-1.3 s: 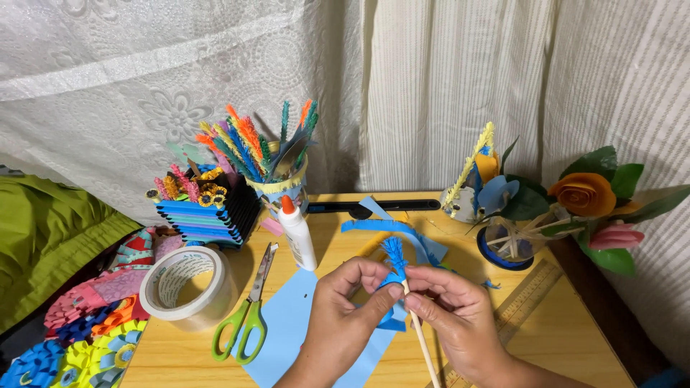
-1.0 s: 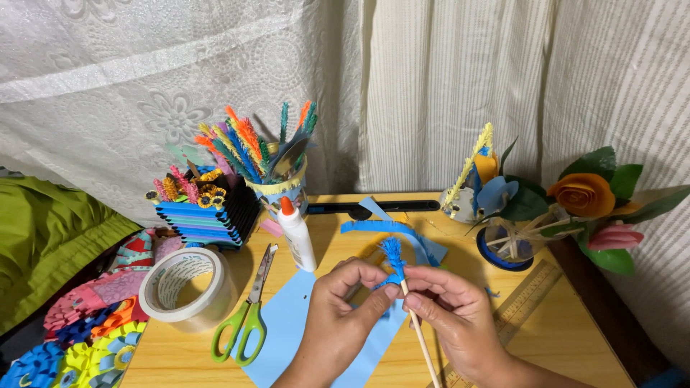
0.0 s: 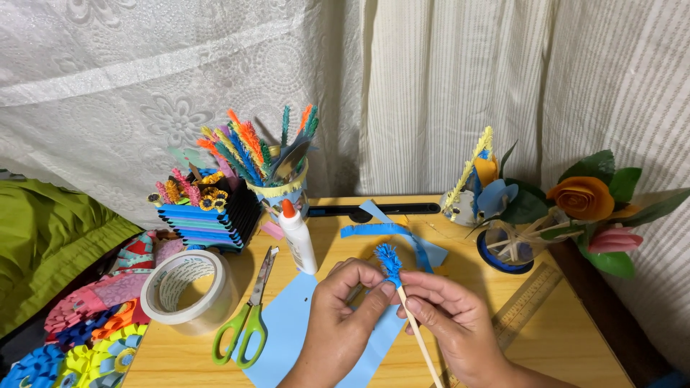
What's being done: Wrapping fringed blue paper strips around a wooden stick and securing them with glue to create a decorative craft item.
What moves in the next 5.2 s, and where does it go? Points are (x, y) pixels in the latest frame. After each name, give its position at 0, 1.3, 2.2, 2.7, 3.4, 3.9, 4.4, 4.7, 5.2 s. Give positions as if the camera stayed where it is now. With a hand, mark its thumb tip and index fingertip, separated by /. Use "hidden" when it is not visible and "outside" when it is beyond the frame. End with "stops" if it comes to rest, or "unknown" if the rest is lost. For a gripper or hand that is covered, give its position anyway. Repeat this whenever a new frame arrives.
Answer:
wooden stick: (413, 322) (419, 323) (437, 317) (433, 308) (433, 310) stops
fringed blue paper strip: (392, 276) (393, 281) (410, 282) (398, 280) (396, 282) (397, 281) (399, 275) (393, 274) (398, 280)
left hand: (392, 284)/(388, 296) (400, 293)/(389, 290) (413, 309)/(411, 302) (402, 301)/(389, 288) (384, 286)/(382, 276) (399, 295)/(389, 296) (395, 303)/(392, 272) (368, 303)/(385, 269) (406, 319)/(394, 297)
right hand: (411, 306)/(404, 276) (413, 303)/(407, 283) (420, 289)/(415, 265) (417, 287)/(413, 263) (416, 285)/(412, 262) (417, 287)/(413, 262) (418, 286)/(414, 262) stops

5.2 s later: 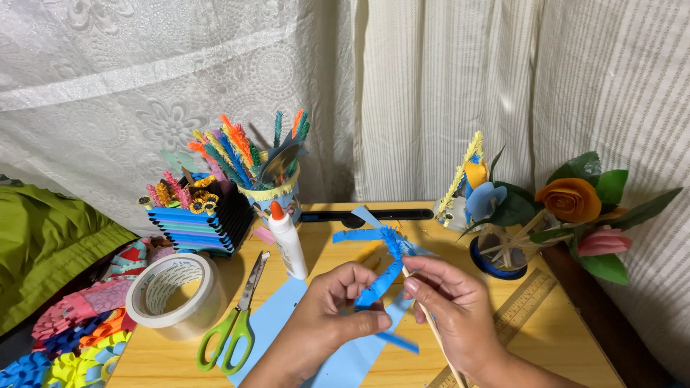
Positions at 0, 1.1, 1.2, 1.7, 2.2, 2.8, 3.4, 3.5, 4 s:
wooden stick: (427, 316) (420, 321) (420, 321) (416, 321) (415, 322) (414, 321) stops
left hand: (391, 322)/(380, 299) (386, 284)/(381, 294) stops
right hand: (409, 286)/(405, 263) (405, 298)/(400, 272) (406, 299)/(401, 274) (407, 298)/(405, 273) (400, 305)/(404, 287) (401, 301)/(404, 286) (401, 301)/(405, 289) stops

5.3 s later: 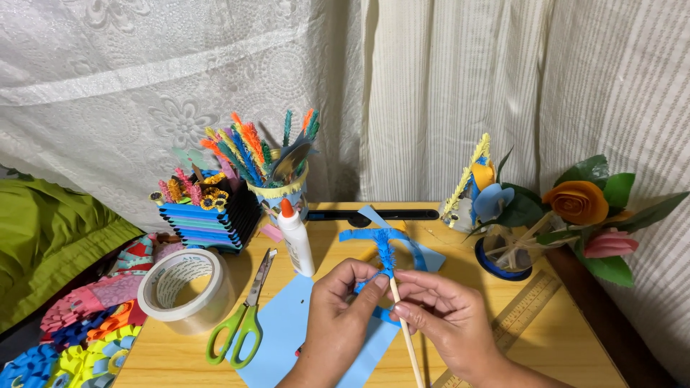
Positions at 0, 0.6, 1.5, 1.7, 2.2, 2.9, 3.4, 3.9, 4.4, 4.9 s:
left hand: (383, 278)/(385, 288) (386, 279)/(385, 288) (387, 280)/(384, 287) (390, 281)/(384, 287) (386, 282)/(379, 289) (380, 280)/(375, 288) (384, 280)/(379, 288) (389, 283)/(382, 292) (389, 286)/(382, 270) (387, 284)/(378, 272)

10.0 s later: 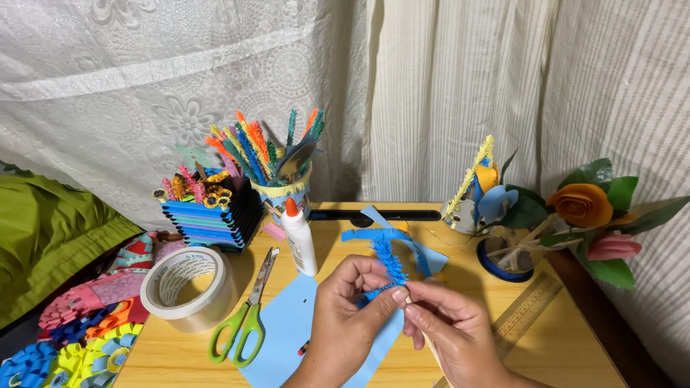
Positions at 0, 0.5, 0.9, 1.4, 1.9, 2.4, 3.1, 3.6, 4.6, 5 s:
fringed blue paper strip: (396, 275) (401, 269) (402, 268) (403, 268) (407, 265) stops
left hand: (403, 291)/(387, 276) (402, 287)/(391, 273) (403, 289)/(393, 278) (405, 290)/(395, 277) (409, 293)/(404, 300) (401, 289)/(396, 298) (401, 286)/(399, 299) (402, 286)/(396, 301) (405, 291)/(400, 293) (402, 289)/(400, 301)
right hand: (412, 315)/(409, 284) (420, 303)/(414, 276) stops

